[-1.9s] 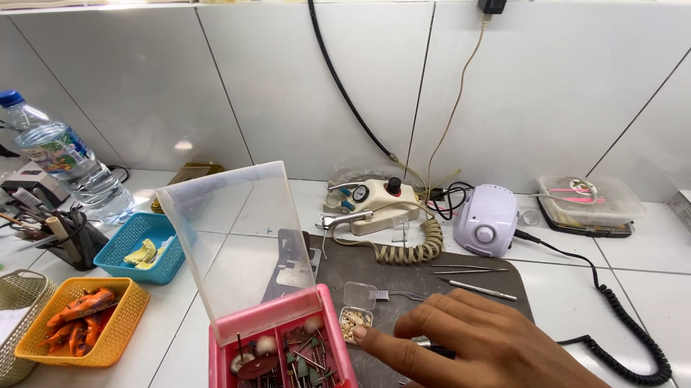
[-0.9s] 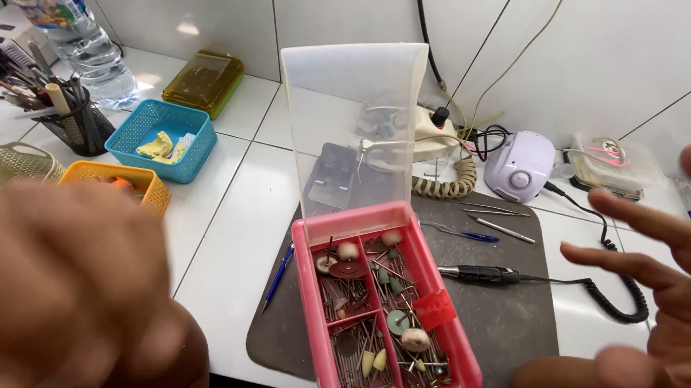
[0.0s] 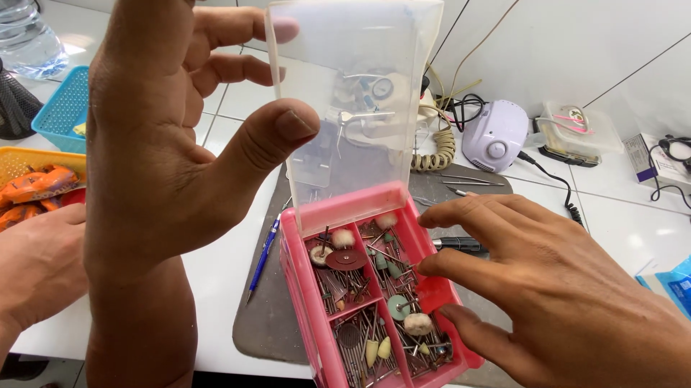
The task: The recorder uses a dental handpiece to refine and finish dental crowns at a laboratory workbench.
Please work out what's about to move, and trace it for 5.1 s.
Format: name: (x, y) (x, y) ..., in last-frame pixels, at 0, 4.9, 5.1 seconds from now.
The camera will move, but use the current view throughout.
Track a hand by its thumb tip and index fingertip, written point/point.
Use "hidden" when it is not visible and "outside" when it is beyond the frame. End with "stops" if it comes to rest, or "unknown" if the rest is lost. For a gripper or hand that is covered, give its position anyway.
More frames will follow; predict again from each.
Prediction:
pink drawer organizer with clear lid: (373, 291) (359, 304) (355, 296)
flat red wax piece: (434, 292) (383, 209) (383, 209)
left hand: (299, 139)/(223, 3) (285, 194)/(309, 188) (287, 179)/(291, 191)
right hand: (451, 318)/(424, 266) outside (391, 377)/(399, 335)

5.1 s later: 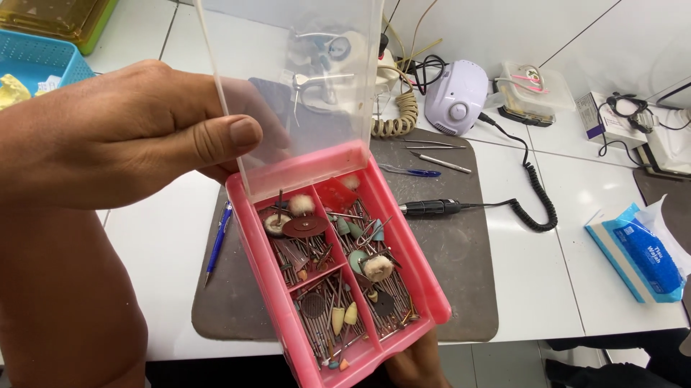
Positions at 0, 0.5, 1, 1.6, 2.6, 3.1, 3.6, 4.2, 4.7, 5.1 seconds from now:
pink drawer organizer with clear lid: (335, 264) (357, 240) (354, 218) (349, 217) (329, 227) (332, 227) (327, 231) (344, 234) (345, 254) (345, 254)
thin metal dental bur: hidden hidden hidden hidden hidden hidden hidden (422, 208) (415, 155) (389, 154)
left hand: (251, 135)/(259, 151) (313, 99)/(311, 104) (308, 82)/(306, 21) (305, 95)/(302, 22) (304, 111)/(296, 28) (307, 117)/(300, 30) (303, 119)/(304, 29) (304, 110)/(305, 25) (374, 160)/(347, 127) (382, 175)/(377, 159)
right hand: (372, 341)/(380, 300) (428, 360)/(403, 315) (476, 282)/(412, 257) (440, 287)/(393, 261) (395, 286)/(383, 273) (401, 286)/(387, 282) (402, 289)/(394, 290) (439, 209)/(437, 212) (448, 145)/(439, 138) (415, 158)/(405, 145)

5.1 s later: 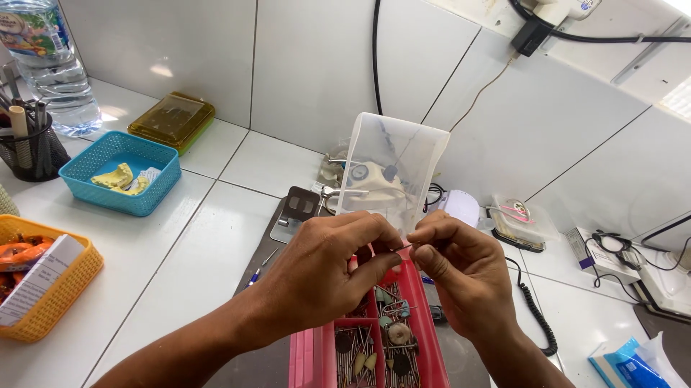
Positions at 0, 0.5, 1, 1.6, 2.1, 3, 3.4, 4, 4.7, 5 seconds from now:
pink drawer organizer with clear lid: (367, 323) (367, 323) (367, 323) (367, 323) (367, 323) (367, 323) (367, 323) (417, 346) (394, 358) (408, 373)
thin metal dental bur: (404, 248) (395, 257) (400, 255) (401, 254) (402, 249) (402, 239) (409, 245) (448, 310) outside hidden
left hand: (399, 262)/(395, 251) (391, 264)/(390, 254) (392, 260)/(393, 253) (387, 257)/(388, 253) (387, 255)/(388, 251) (387, 248)/(388, 247) (395, 252)/(397, 245) (354, 386)/(371, 220) outside/(403, 322) (431, 289)/(419, 222)
right hand: (422, 252)/(415, 243) (405, 262)/(401, 252) (407, 265)/(405, 254) (408, 267)/(413, 256) (410, 264)/(416, 249) (408, 258)/(414, 230) (420, 256)/(421, 243) (572, 338)/(575, 337) outside/(497, 375) outside/(422, 350)

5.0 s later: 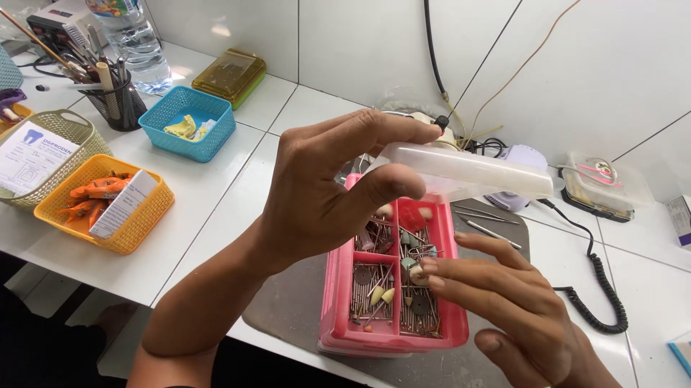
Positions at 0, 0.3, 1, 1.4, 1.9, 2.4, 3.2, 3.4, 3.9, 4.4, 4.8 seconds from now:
pink drawer organizer with clear lid: (394, 267) (394, 261) (395, 272) (397, 267) (391, 273) (296, 136) (258, 111) (256, 113) (242, 115) stops
black and silver dental handpiece: (476, 269) (476, 269) (476, 269) (476, 269) (476, 269) (476, 269) (476, 269) (476, 269) (476, 269) (476, 269) (441, 272)
thin metal dental bur: hidden hidden hidden (467, 261) hidden hidden hidden hidden hidden hidden (392, 253)
left hand: (424, 199)/(426, 144) (414, 210)/(420, 156) (367, 387)/(396, 340) (352, 377)/(338, 246) (366, 365)/(326, 243) (283, 218)/(267, 145) (248, 162)/(231, 105) (246, 161)/(232, 107) (330, 193)/(318, 173) (394, 258)/(396, 247) (381, 255)/(383, 250)
right hand: (479, 322)/(436, 277) (506, 300)/(452, 252) (567, 285)/(524, 255) (497, 310)/(482, 251) (412, 365)/(424, 300) (322, 207)/(335, 155) (270, 153)/(291, 113) (269, 164)/(298, 120) (424, 241)/(421, 201) (432, 280)/(417, 242) (454, 270)/(457, 246)

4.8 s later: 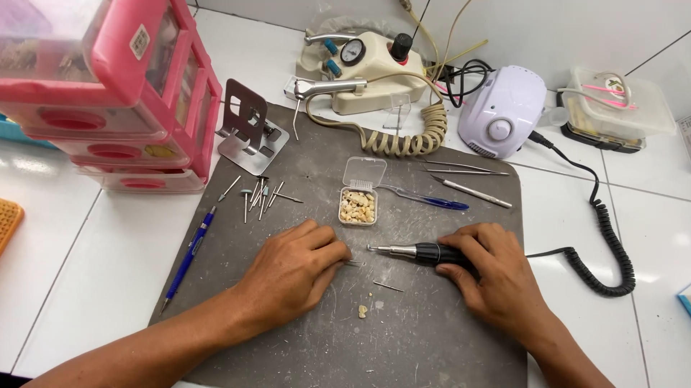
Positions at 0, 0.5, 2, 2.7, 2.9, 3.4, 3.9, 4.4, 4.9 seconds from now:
black and silver dental handpiece: (426, 253) (421, 291) (429, 299) (454, 242) (452, 243) (446, 244) (446, 244) (434, 262) (433, 268)
thin metal dental bur: (353, 264) (344, 259) (344, 259) (344, 259) (344, 259) (344, 259) (353, 254) (361, 249) (359, 256)
metal bur with small disc head: (374, 248) (335, 284) (367, 289) hidden hidden hidden hidden hidden hidden
left hand: (340, 266)/(342, 258) (423, 328)/(378, 314) (384, 302)/(350, 290) (357, 263)/(352, 251) (329, 239)/(341, 230) (317, 251)/(323, 237) (335, 266)/(350, 259) (359, 256)/(368, 248) (360, 257)/(370, 255)
right hand: (439, 266)/(440, 235) (423, 308)/(442, 277) (431, 313)/(424, 267) (451, 256)/(460, 241) (449, 257)/(458, 241) (446, 257)/(455, 240) (444, 258)/(452, 239) (435, 275)/(435, 250) (431, 281)/(431, 253)

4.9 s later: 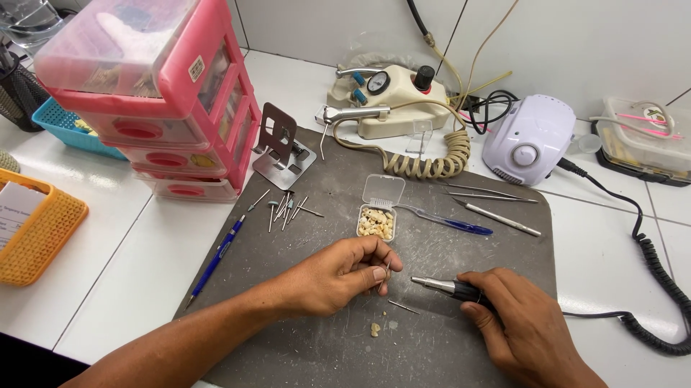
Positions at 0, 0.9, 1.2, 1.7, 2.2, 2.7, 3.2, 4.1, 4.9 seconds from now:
black and silver dental handpiece: (461, 290) (458, 291) (458, 292) (460, 291) (462, 291) (461, 293) (460, 292) (457, 295) (444, 297)
thin metal dental bur: (385, 271) (384, 274) (384, 274) (397, 275) (403, 275) (402, 274) (401, 277) (397, 279) (382, 285)
left hand: (387, 272)/(398, 271) (387, 273)/(397, 261) (386, 272)/(398, 258) (389, 272)/(392, 266) (390, 277)/(387, 272) (387, 276)/(386, 272) (396, 281)/(393, 279) (399, 291)/(394, 281) (404, 316)/(390, 274)
right hand: (461, 305)/(461, 277) (458, 306)/(458, 278) (457, 306)/(458, 278) (463, 305)/(459, 277) (465, 304)/(460, 279) (465, 305)/(460, 280) (462, 308)/(460, 279) (459, 312)/(458, 281) (449, 316)/(452, 280)

